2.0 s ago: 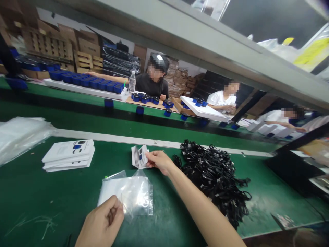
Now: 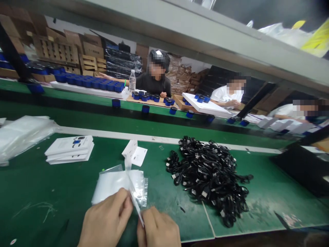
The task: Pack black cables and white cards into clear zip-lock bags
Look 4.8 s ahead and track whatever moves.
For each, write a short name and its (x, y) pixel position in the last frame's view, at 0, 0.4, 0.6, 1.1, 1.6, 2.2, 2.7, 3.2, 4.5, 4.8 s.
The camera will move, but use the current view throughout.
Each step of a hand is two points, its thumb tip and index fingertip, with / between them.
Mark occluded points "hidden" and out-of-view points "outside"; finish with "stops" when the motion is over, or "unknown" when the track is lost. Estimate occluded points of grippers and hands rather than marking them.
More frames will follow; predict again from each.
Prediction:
clear zip-lock bag: (129, 184) (125, 196) (123, 195) (128, 199) (127, 198) (126, 196) (126, 195) (127, 194) (125, 195) (118, 192)
white printed card: (137, 208) (132, 202) (123, 195) hidden hidden hidden hidden hidden hidden hidden
coiled black USB cable: hidden hidden hidden hidden hidden hidden hidden hidden (165, 181) (128, 210)
coiled black USB cable: hidden hidden hidden hidden hidden hidden hidden hidden (169, 162) (137, 187)
left hand: (127, 197)/(126, 209) (131, 213)/(135, 210) unknown
right hand: (143, 214)/(140, 222) (143, 215)/(140, 222) (138, 212)/(137, 200) (171, 172)/(166, 170) (169, 156)/(170, 155) (160, 158)/(161, 147) (168, 154)/(167, 151) (174, 155)/(174, 155) (164, 156)/(164, 162) (134, 182)/(129, 188)

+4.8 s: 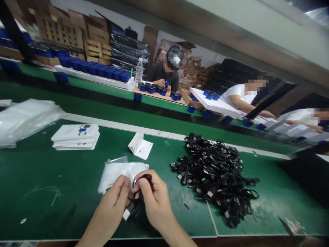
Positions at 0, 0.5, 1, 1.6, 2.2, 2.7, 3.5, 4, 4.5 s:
clear zip-lock bag: (123, 184) (122, 185) (119, 189) (133, 190) (132, 188) (135, 191) (135, 195) (140, 198) (139, 206)
white printed card: hidden hidden (114, 189) (121, 186) (128, 182) (131, 184) (132, 192) (134, 196) (136, 204)
coiled black USB cable: (135, 203) (128, 204) (134, 202) (142, 199) (148, 204) (148, 212) (136, 198) (141, 196) (140, 207)
coiled black USB cable: (146, 183) (153, 208) (174, 171) (169, 168) stops
left hand: (132, 180)/(130, 194) (127, 179)/(125, 194) (136, 190)/(132, 205) (134, 199)/(137, 200) (136, 212)/(138, 217) (136, 213)/(139, 217) (128, 202)/(125, 184) (134, 191)/(131, 188) (123, 191)/(128, 181)
right hand: (142, 177)/(136, 182) (146, 189)/(142, 198) (176, 181)/(173, 172) (143, 209)/(136, 191) (147, 208)/(138, 203) (149, 217)/(139, 214) (147, 204)/(142, 217) (156, 201)/(151, 203) (154, 209)/(153, 214)

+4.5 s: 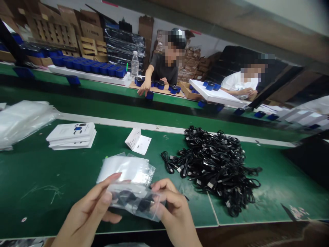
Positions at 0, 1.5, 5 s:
clear zip-lock bag: (135, 200) (125, 205) hidden
white printed card: (131, 199) (124, 209) hidden
coiled black USB cable: (136, 201) (126, 207) hidden
left hand: (117, 187)/(123, 177) (122, 186)/(124, 187) (124, 176)/(131, 174)
right hand: (150, 202)/(149, 208) (144, 186)/(142, 177) (131, 190)/(129, 181)

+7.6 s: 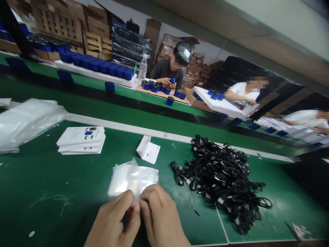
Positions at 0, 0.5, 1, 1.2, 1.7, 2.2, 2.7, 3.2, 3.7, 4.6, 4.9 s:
coiled black USB cable: (177, 174) (177, 174) (177, 174) (177, 174) (177, 174) (177, 174) (177, 174) (177, 174) (177, 174) (152, 199) (147, 197)
clear zip-lock bag: (135, 194) (129, 197) (133, 189) (135, 186) (133, 186) (129, 170) (124, 173) (135, 176) (134, 180) (131, 185) (130, 182)
white printed card: hidden hidden hidden (152, 145) (149, 147) (138, 207) (146, 195) (146, 186) (133, 182) (128, 179) (126, 178)
right hand: (145, 201)/(140, 206) (137, 206)/(134, 219) (143, 186)/(144, 179) (147, 144)/(151, 141) (149, 143)/(148, 147) (151, 201)/(145, 210) (143, 203)/(143, 217) (156, 196)/(149, 203) (148, 194)/(145, 194) (155, 201)/(150, 199) (151, 195)/(148, 209)

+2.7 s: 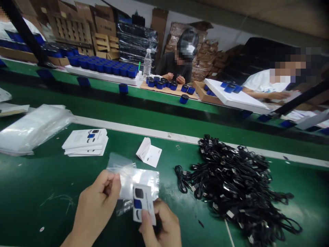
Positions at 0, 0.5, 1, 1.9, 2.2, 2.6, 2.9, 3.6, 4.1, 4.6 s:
coiled black USB cable: (181, 179) (181, 179) (181, 179) (149, 209) (145, 206) (150, 207) (144, 200) (140, 209) (145, 215) (147, 216)
clear zip-lock bag: (122, 178) (134, 181) (132, 187) (130, 190) (129, 188) (133, 190) (135, 193) (142, 211) (145, 212) (148, 213)
white printed card: (143, 204) (145, 193) (131, 189) (127, 185) (125, 183) (127, 184) (131, 186) (140, 212) (144, 217) (146, 219)
left hand: (120, 178)/(113, 191) (137, 197)/(138, 204) (139, 209)/(145, 210) (138, 196)/(142, 198) (137, 202)/(140, 202) (138, 205)/(141, 208) (141, 209)/(146, 214) (146, 210)/(145, 201) (145, 194)/(143, 197) (145, 195)/(143, 195)
right hand: (139, 213)/(138, 227) (154, 205)/(146, 212) (146, 202)/(143, 202) (153, 210)/(147, 207) (149, 203)/(145, 218) (150, 224)/(139, 217) (149, 207)/(144, 216) (153, 210)/(153, 204) (163, 201)/(164, 211) (162, 200)/(163, 207)

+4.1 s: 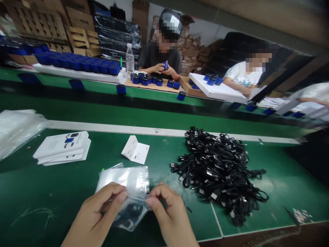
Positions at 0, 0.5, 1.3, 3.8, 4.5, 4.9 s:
coiled black USB cable: (130, 213) (131, 214) (133, 221) hidden hidden hidden
clear zip-lock bag: (130, 211) (132, 210) (134, 216) hidden hidden hidden
white printed card: (129, 215) (130, 216) (133, 223) hidden hidden hidden
clear zip-lock bag: hidden hidden hidden (118, 191) (132, 190) (131, 191)
right hand: (149, 196)/(150, 206) (146, 196)/(148, 202) (148, 196)/(144, 205) (137, 196)/(137, 208) (122, 208)/(137, 216) (128, 210)/(134, 211)

